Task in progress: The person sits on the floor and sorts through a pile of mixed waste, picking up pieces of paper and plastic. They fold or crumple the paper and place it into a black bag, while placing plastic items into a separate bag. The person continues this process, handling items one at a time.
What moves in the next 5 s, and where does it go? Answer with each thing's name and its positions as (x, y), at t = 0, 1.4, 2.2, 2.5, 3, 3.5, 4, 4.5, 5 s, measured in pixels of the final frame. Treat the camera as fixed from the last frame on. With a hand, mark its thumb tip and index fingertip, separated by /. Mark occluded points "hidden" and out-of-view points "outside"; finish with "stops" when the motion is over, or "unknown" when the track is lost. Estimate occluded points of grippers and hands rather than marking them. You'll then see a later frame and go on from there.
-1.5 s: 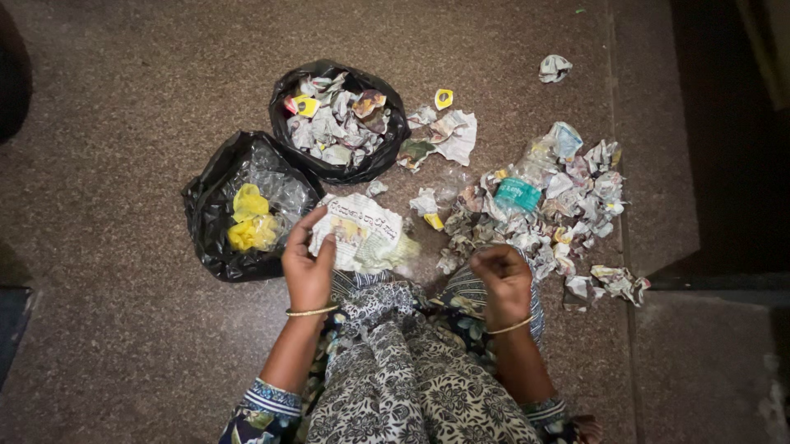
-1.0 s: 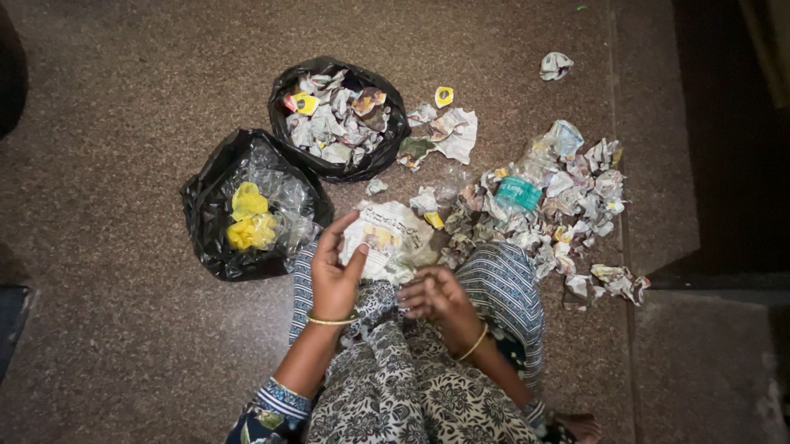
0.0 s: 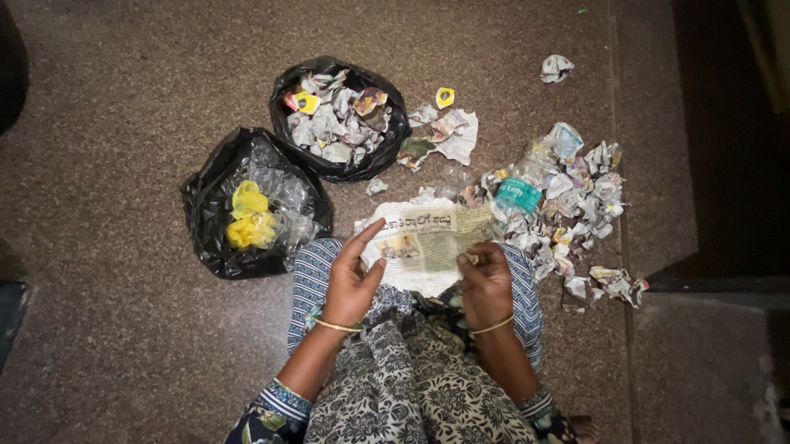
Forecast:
torn printed newspaper piece: (426, 244) (441, 246) (422, 286) (418, 282) (401, 282) (405, 282) (404, 287) (414, 299) (445, 288)
left hand: (386, 265)/(380, 222) (364, 253)/(357, 216) (418, 254)/(414, 244) (410, 248)/(408, 248) (390, 239)/(387, 235) (345, 217)/(342, 213) (398, 249)/(393, 219) (410, 270)/(414, 266) (439, 293)/(427, 268)
right hand: (459, 259)/(473, 251) (482, 258)/(491, 257) (453, 290)/(456, 232) (440, 284)/(445, 234) (422, 292)/(416, 282) (428, 291)/(422, 279) (424, 293)/(417, 280) (435, 288)/(426, 271) (449, 281)/(443, 259)

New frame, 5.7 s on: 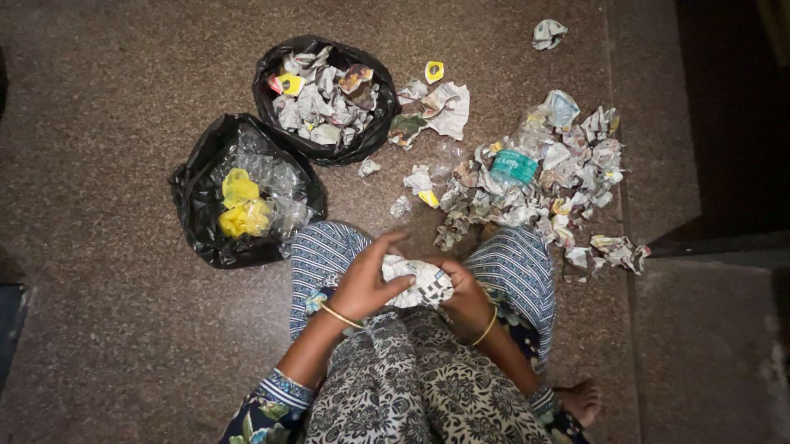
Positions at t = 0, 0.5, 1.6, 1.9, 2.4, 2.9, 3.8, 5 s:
torn printed newspaper piece: (418, 282) (418, 274) (419, 285) (420, 282) (431, 274) (437, 271) (422, 283) (409, 273)
left hand: (411, 282)/(405, 235) (393, 266)/(387, 260) (408, 277)/(402, 266) (400, 275)/(396, 269) (398, 272)/(391, 272) (388, 263)/(383, 255) (409, 295)/(412, 266) (401, 280)/(400, 265)
right hand: (424, 292)/(420, 263) (436, 293)/(426, 257) (427, 280)/(429, 270) (430, 281)/(435, 268) (438, 267)/(444, 261) (452, 263)/(452, 257) (429, 271)/(431, 262) (417, 289)/(422, 260)

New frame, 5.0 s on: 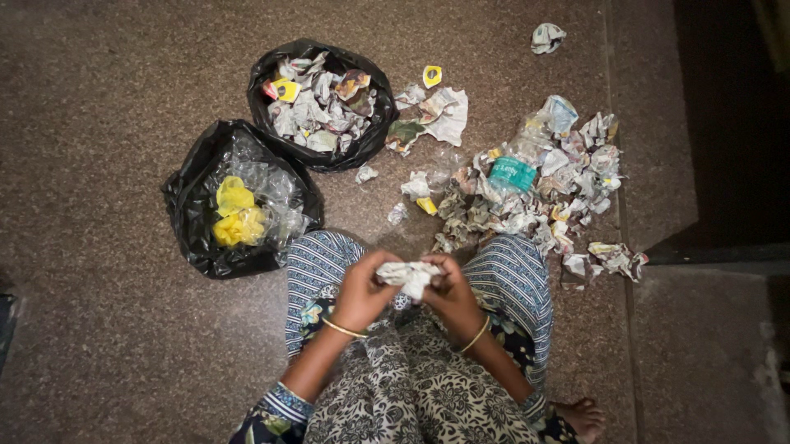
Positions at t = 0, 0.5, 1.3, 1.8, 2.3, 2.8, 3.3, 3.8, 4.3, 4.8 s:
torn printed newspaper piece: (410, 276) (369, 250) (412, 286) (424, 285) (424, 280) (440, 280) (425, 281) (421, 283) (414, 285) (415, 288)
left hand: (402, 283)/(401, 268) (365, 253)/(357, 247) (403, 293)/(405, 278) (410, 286)/(413, 281) (415, 290)/(413, 257) (439, 313)/(431, 256) (429, 305)/(415, 250) (422, 291)/(424, 259) (413, 280)/(412, 275) (417, 279)/(419, 280)
right hand: (418, 292)/(422, 263) (415, 285)/(424, 252) (401, 302)/(407, 268) (405, 295)/(408, 270) (412, 285)/(412, 260) (430, 273)/(425, 263) (418, 277)/(412, 271) (420, 275)/(411, 272) (428, 279)/(403, 288) (427, 280)/(403, 300)

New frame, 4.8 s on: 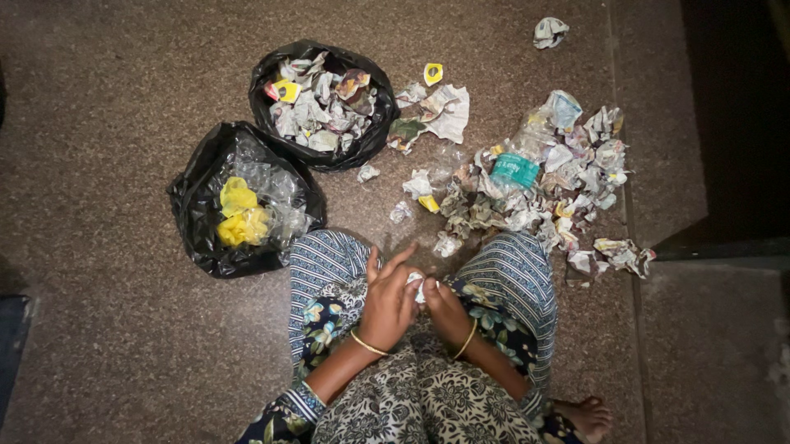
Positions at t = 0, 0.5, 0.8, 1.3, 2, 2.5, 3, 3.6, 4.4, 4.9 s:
torn printed newspaper piece: (417, 286) (425, 281) (430, 281) (427, 285) (423, 288) (426, 287) (425, 272) (421, 278) hidden hidden
left hand: (418, 277)/(420, 277) (423, 277)/(419, 241) (439, 296)/(430, 247) (432, 298)/(414, 279) (420, 291)/(415, 284) (424, 295)/(424, 283) (424, 288)/(417, 257) (418, 280)/(415, 274) (313, 160)/(308, 160) (293, 150)/(292, 147)
right hand: (429, 278)/(406, 298) (433, 277)/(415, 302) (437, 269)/(422, 292) (436, 273)/(417, 310) (433, 274)/(424, 315) (433, 275)/(429, 312) (445, 262)/(438, 299) (439, 267)/(437, 304) (457, 269)/(436, 286) (456, 268)/(442, 283)

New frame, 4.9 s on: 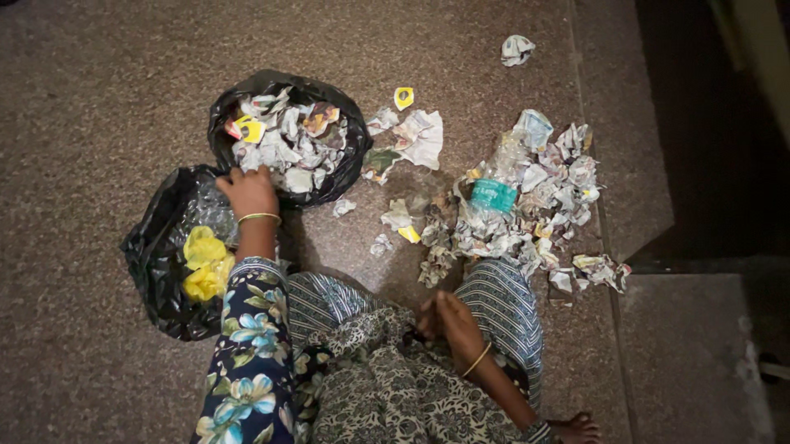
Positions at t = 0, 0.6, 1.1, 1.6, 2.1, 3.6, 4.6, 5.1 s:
clear plastic cup: (423, 190) (423, 190) (423, 190) (423, 190) (423, 190) (425, 190) (414, 265) (405, 298)
left hand: (262, 179)/(261, 175) (256, 183)/(250, 187) (273, 191)/(265, 190) (359, 261)/(351, 247) (356, 271)/(355, 256) (368, 278)/(364, 263) (373, 299)/(372, 284) (379, 299)/(383, 280)
right hand: (442, 295)/(428, 311) (439, 295)/(426, 311) (439, 298)/(426, 313) (441, 291)/(429, 302) (503, 266)/(492, 272) (424, 219)/(417, 213) (431, 274)/(428, 254) (420, 300)/(411, 288)

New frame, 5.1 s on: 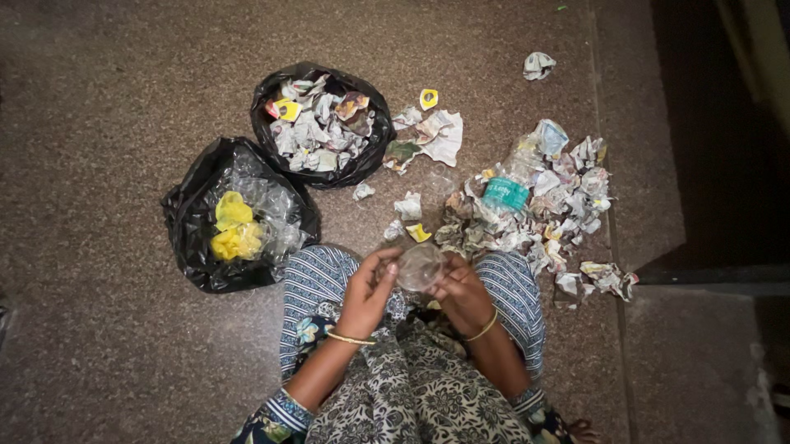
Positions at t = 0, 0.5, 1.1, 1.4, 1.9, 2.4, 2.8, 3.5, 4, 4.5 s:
clear plastic cup: (420, 268) (407, 270) (412, 277) (411, 279) (405, 278) (407, 277) (418, 276) (422, 287) (421, 291) (405, 265)
left hand: (395, 268)/(400, 253) (404, 275)/(397, 252) (414, 283)/(407, 270) (405, 281)/(400, 269) (385, 271)/(383, 259) (378, 273)/(386, 259) (424, 294)/(413, 266) (418, 287)/(411, 251) (410, 280)/(412, 278) (376, 259)/(386, 255)
right hand: (433, 274)/(425, 263) (436, 273)/(426, 258) (419, 283)/(421, 266) (421, 288)/(418, 263) (420, 292)/(412, 260) (418, 292)/(412, 264) (429, 278)/(431, 269) (436, 274)/(438, 271) (433, 274)/(437, 264) (418, 306)/(415, 276)

